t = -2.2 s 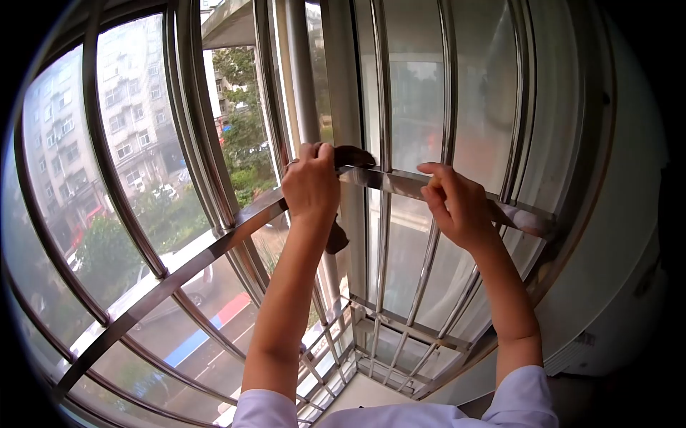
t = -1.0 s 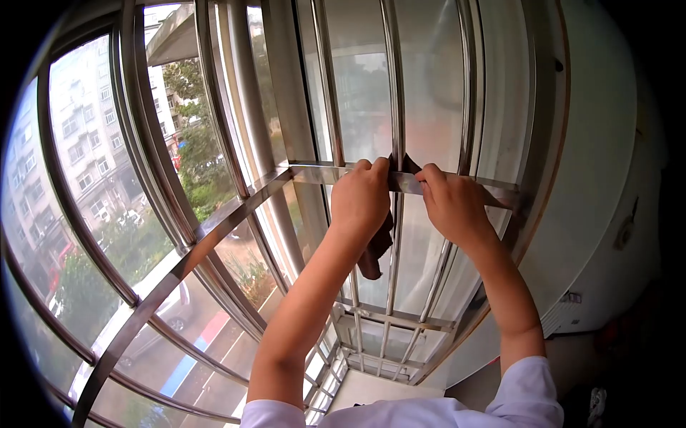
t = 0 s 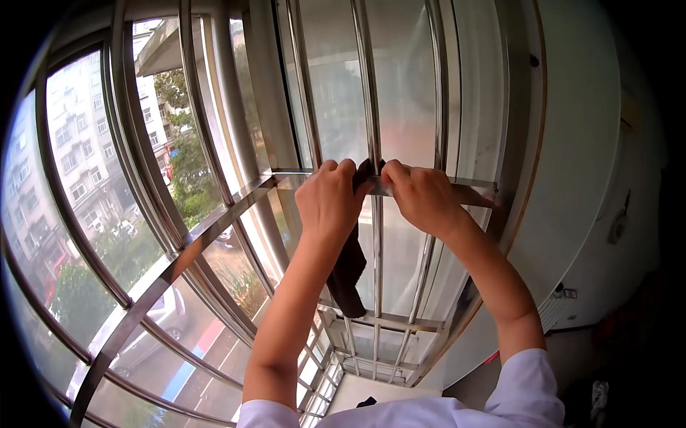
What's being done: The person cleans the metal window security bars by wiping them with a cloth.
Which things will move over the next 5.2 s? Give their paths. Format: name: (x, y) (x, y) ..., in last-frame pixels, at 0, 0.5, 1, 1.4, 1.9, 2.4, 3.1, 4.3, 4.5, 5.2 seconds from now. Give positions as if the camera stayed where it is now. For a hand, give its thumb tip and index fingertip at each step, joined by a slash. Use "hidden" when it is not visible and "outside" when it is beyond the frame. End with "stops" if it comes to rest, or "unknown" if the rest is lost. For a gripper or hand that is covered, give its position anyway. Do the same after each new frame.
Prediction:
dark brown cloth: (349, 251) (414, 215) (413, 172) (394, 275) (393, 267) (412, 208) (475, 220) (483, 246) (463, 290) (456, 306)
left hand: (359, 181)/(349, 177) (423, 145)/(419, 144) (414, 162)/(411, 151) (412, 210)/(408, 203) (412, 201)/(409, 197) (405, 190)/(399, 187) (481, 191)/(484, 183) (435, 242)/(429, 248) stops
right hand: (396, 181)/(395, 178) (459, 145)/(453, 136) (474, 166)/(475, 160) (461, 179)/(459, 175) (457, 185)/(456, 184) (460, 224)/(460, 207) (488, 277)/(489, 268) (491, 248)/(494, 227) (470, 294)/(471, 280) (465, 305)/(458, 295)

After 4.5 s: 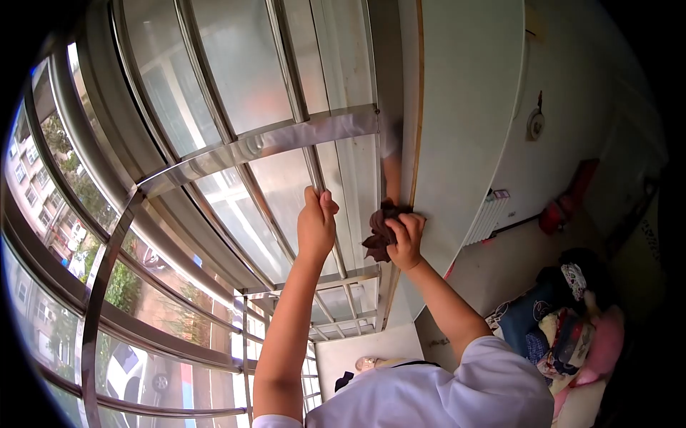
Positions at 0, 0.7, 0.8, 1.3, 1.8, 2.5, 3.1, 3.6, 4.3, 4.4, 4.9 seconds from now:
dark brown cloth: (382, 230) (380, 248) (376, 256) (365, 198) (376, 262) (384, 239) (303, 193) (310, 273) (294, 277) (303, 287) (204, 237)
left hand: (327, 191)/(324, 198) (327, 193)/(326, 198) (327, 192)/(324, 198) (326, 193)/(322, 199) (326, 194)/(324, 199) (328, 205)/(321, 199) (318, 335)/(315, 326) (306, 357)/(302, 349) (309, 369)/(305, 361) (310, 370)/(307, 362) (302, 378)/(299, 370)
right hand: (391, 231)/(385, 217) (391, 243)/(378, 236) (386, 253)/(375, 248) (377, 205)/(359, 190) (379, 274)/(367, 264) (399, 240)/(389, 223) (311, 204)/(302, 189) (322, 275)/(314, 255) (287, 265)/(292, 254) (295, 278)/(300, 267) (201, 201)/(214, 181)

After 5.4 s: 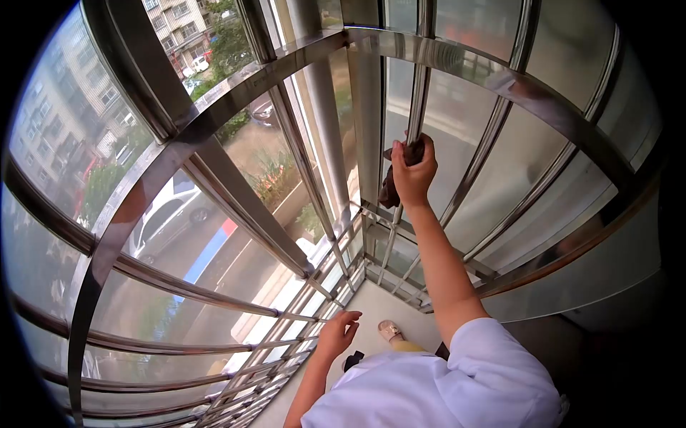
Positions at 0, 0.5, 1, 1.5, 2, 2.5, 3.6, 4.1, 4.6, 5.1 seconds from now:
dark brown cloth: (394, 171) (402, 225) (357, 306) (323, 312) (333, 325) (331, 335) (344, 321) (354, 316) (376, 203) (360, 198)
left hand: (357, 324)/(359, 315) (356, 328)/(360, 318) (345, 308)/(354, 305) (328, 316)/(321, 302) (318, 337)/(314, 313) (305, 339)/(302, 315) (320, 346)/(301, 320) (330, 319)/(328, 325) (264, 304)/(227, 308) (246, 290)/(242, 290)
right hand: (394, 143)/(407, 136) (395, 226)/(405, 211) (363, 314)/(349, 274) (339, 335)/(342, 292) (354, 310)/(337, 298) (354, 314)/(344, 298) (383, 295)/(377, 280) (379, 296)/(376, 299) (373, 200)/(382, 187) (358, 204)/(373, 189)

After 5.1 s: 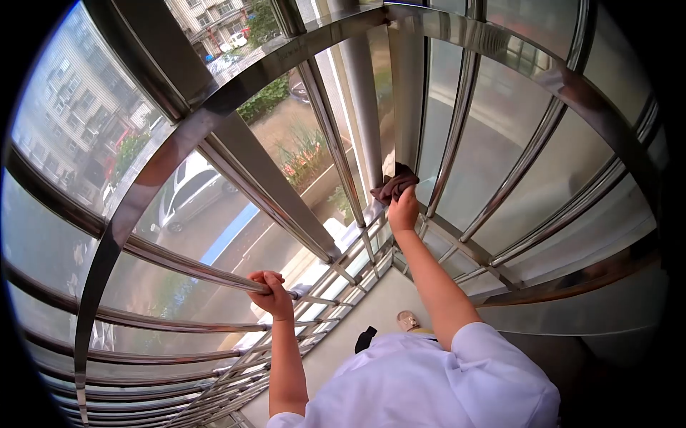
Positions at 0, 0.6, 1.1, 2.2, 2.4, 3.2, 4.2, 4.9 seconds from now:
dark brown cloth: (394, 185) (391, 152) (387, 68) (376, 84) (379, 123) (373, 194) (397, 193) (347, 301)
left hand: (266, 271)/(262, 271) (280, 273)/(277, 268) (281, 273)/(278, 269) (283, 273)/(282, 272) (282, 273)/(281, 272) (281, 274)/(280, 273) (277, 273)/(277, 273) outside
right hand: (392, 191)/(408, 177) (389, 154)/(396, 153) (369, 67)/(411, 55) (352, 98)/(336, 76) (362, 135)/(346, 119) (378, 201)/(367, 193) (404, 206)/(401, 189) (353, 296)/(344, 290)

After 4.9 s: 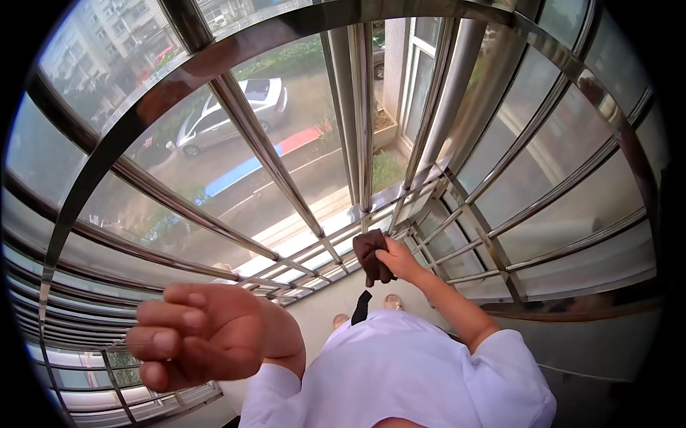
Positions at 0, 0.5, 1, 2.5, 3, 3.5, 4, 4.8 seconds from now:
dark brown cloth: (371, 255) (334, 330) (363, 261) (337, 219) (333, 230) (271, 251) (294, 264) (315, 227)
left hand: (191, 347)/(167, 364) outside outside (287, 265)/(264, 250) (277, 289)/(255, 273) (251, 299)/(225, 283) (241, 284)/(215, 274) (185, 253)/(186, 252)
right hand: (380, 251)/(372, 243) (306, 312)/(288, 309) (396, 231)/(383, 215) (346, 223)/(336, 208) (340, 233)/(331, 223) (279, 251)/(261, 243) (304, 262)/(291, 251) (318, 236)/(305, 232)

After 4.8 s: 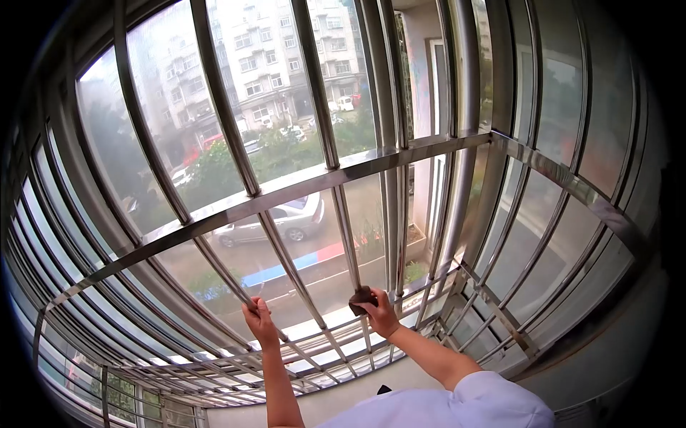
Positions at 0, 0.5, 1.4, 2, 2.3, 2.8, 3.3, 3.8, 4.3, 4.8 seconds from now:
dark brown cloth: (362, 301) (390, 129) (434, 9) (465, 120) (441, 191) (280, 348) (340, 367) (296, 383) (295, 385) (301, 375)
left hand: (259, 300)/(259, 301) (263, 300)/(258, 300) (262, 303)/(255, 303) (269, 303)/(256, 299) (272, 307)/(255, 300) (281, 357)/(271, 342) (246, 384)/(244, 377) (167, 333)/(169, 320) (183, 307)/(162, 296) (180, 303)/(162, 299)
right hand: (363, 309)/(355, 302) (388, 145)/(381, 119) outside (453, 112)/(462, 107) (441, 165)/(459, 155) (274, 342)/(267, 329) (334, 364)/(336, 355) (293, 381)/(294, 371) (289, 387)/(297, 379) (297, 377)/(303, 368)

